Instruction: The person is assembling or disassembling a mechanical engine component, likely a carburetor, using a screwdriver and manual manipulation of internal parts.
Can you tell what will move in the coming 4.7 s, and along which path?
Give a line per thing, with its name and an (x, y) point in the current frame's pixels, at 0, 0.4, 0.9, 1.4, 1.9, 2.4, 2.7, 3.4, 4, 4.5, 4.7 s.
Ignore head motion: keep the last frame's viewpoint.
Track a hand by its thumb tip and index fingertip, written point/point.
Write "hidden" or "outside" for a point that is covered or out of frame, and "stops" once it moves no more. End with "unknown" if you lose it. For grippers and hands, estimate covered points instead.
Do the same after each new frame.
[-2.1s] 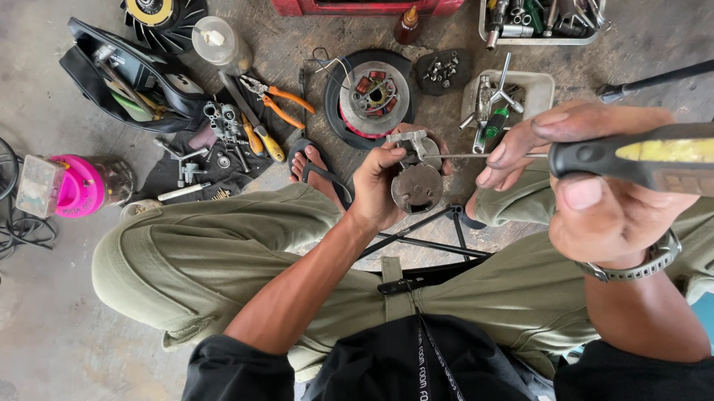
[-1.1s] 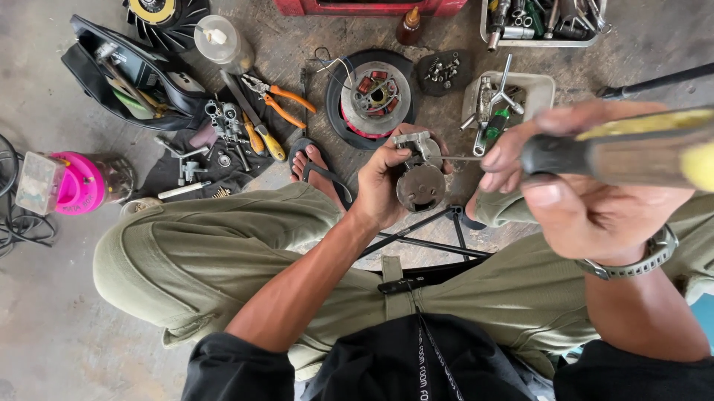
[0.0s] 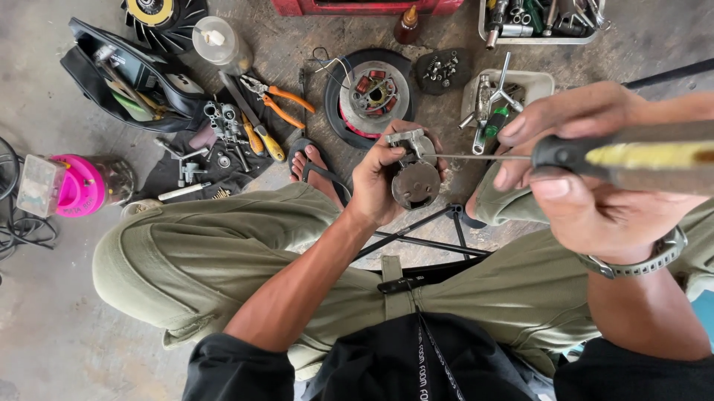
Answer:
metal engine component with round gear: (415, 173) (415, 171) (414, 170) (413, 169) (413, 168) (412, 169) (408, 167) (387, 145) (316, 104) (312, 104) (310, 108)
long screwdriver with black and yellow handle: (552, 157) (551, 160) (550, 165) (547, 163) (560, 154) (554, 150) (548, 145) (553, 134) (461, 145) stops
left hand: (404, 152)/(419, 139) (402, 151)/(419, 138) (400, 150)/(420, 135) (399, 148)/(419, 133) (399, 149)/(419, 132) (399, 149)/(417, 134) (395, 148)/(405, 134) (370, 123)/(381, 113) (288, 65)/(285, 57) (272, 59)/(314, 67) (283, 61)/(308, 81)
right hand: (545, 164)/(563, 123) (526, 170)/(585, 132) (548, 183)/(517, 170) (499, 184)/(534, 154) (566, 170)/(573, 117) (548, 159)/(574, 114) (536, 153)/(584, 115) (582, 146)/(637, 103) (468, 156)/(453, 132) (469, 158)/(460, 135) (468, 159)/(456, 138)

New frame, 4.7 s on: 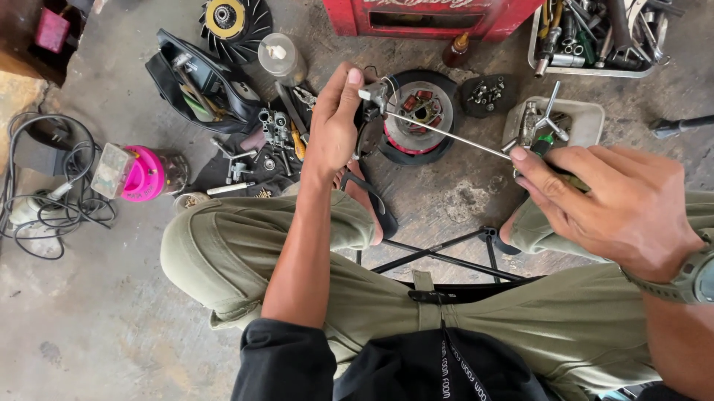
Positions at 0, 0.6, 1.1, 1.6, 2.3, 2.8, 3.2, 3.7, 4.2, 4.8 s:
metal engine component with round gear: (371, 117) (370, 122) (374, 123) (404, 137) (429, 163) (433, 165) (432, 166) (433, 169) stops
long screwdriver with black and yellow handle: (518, 164) (519, 172) (524, 174) (562, 106) (489, 141) (491, 141) (489, 142) (507, 141) (491, 144) (498, 145)
left hand: (355, 73)/(372, 93) (354, 79)/(368, 100) (359, 80)/(372, 101) (370, 88)/(413, 94) (406, 150)/(432, 123) (409, 154)/(429, 130) (408, 154)/(428, 130) (409, 159)/(429, 131) (407, 159)/(432, 129) (410, 160)/(437, 136)
right hand: (520, 176)/(511, 155) (520, 193)/(517, 166) (526, 185)/(525, 164) (554, 138)/(536, 126) (412, 208)/(455, 152) (416, 207)/(454, 152) (422, 206)/(449, 152) (413, 220)/(464, 155) (417, 213)/(451, 154) (416, 223)/(461, 161)

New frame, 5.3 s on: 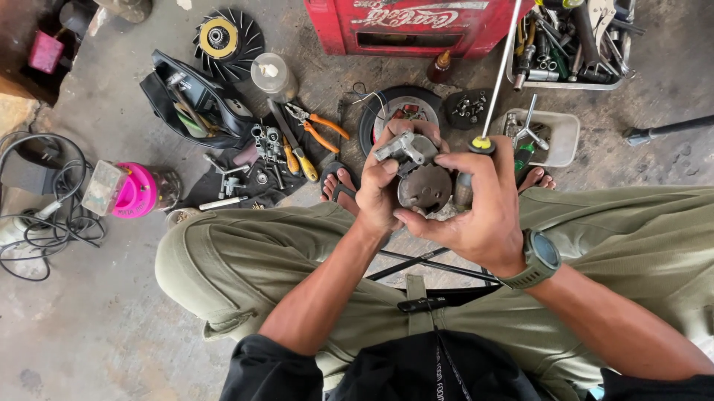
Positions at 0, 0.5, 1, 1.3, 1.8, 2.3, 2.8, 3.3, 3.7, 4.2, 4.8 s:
long screwdriver with black and yellow handle: (482, 144) (477, 149) (471, 148) (468, 149) (469, 151) (459, 149) (460, 150) (475, 146) (471, 149) (479, 147) (480, 150)
right hand: (399, 211)/(448, 156) (397, 209)/(440, 161) (403, 211)/(437, 161) (402, 214)/(435, 157) (398, 214)/(438, 160) (403, 211)/(433, 160) (410, 219)/(431, 161) (404, 215)/(443, 162) (408, 215)/(437, 161) (412, 220)/(446, 161) (416, 221)/(446, 163)

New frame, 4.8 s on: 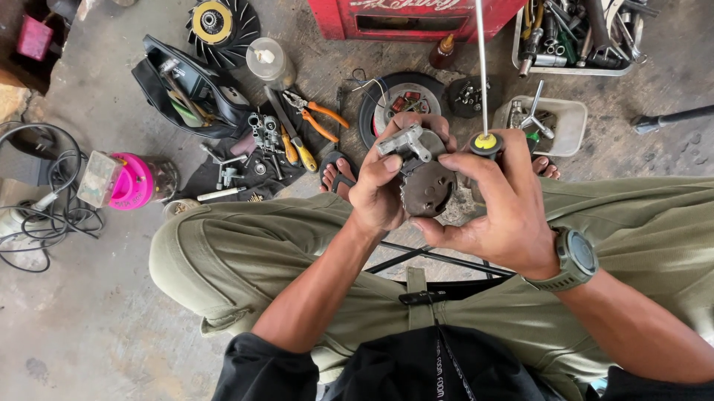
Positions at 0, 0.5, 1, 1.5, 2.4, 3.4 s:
long screwdriver with black and yellow handle: (485, 141) (470, 146) (469, 145) (473, 145) (480, 143) (486, 133)
right hand: (417, 216)/(449, 156) (411, 220)/(435, 147) (412, 216)/(435, 153) (410, 219)/(442, 155) (405, 215)/(453, 163) (401, 213)/(458, 160)

